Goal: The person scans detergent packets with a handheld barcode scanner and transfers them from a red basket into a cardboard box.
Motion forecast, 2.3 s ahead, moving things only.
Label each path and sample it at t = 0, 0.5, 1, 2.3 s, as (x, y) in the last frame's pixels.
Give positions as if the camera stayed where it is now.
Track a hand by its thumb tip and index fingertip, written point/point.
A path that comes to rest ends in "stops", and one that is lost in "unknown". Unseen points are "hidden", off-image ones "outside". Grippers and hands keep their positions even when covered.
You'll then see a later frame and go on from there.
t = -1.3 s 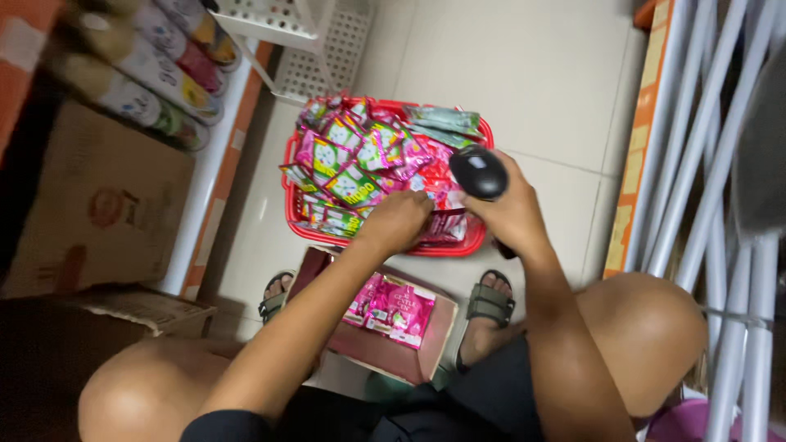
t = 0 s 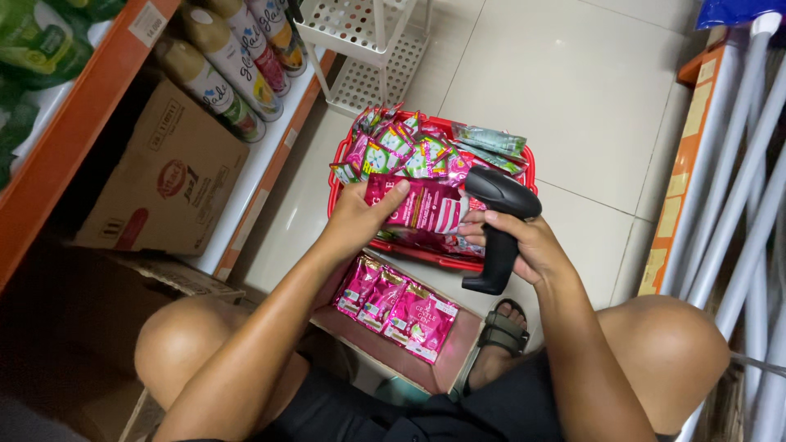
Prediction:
black handheld barcode scanner: (501, 221) (522, 227) (505, 231) (472, 240)
dark pink detergent packet: (418, 205) (432, 211) (430, 212) (426, 301)
left hand: (407, 191)/(405, 206) (420, 213)/(416, 203) (408, 211)/(411, 194) (426, 301)/(434, 295)
right hand: (483, 217)/(483, 207) (508, 222)/(501, 208) (479, 241)/(482, 213) (452, 267)/(457, 209)

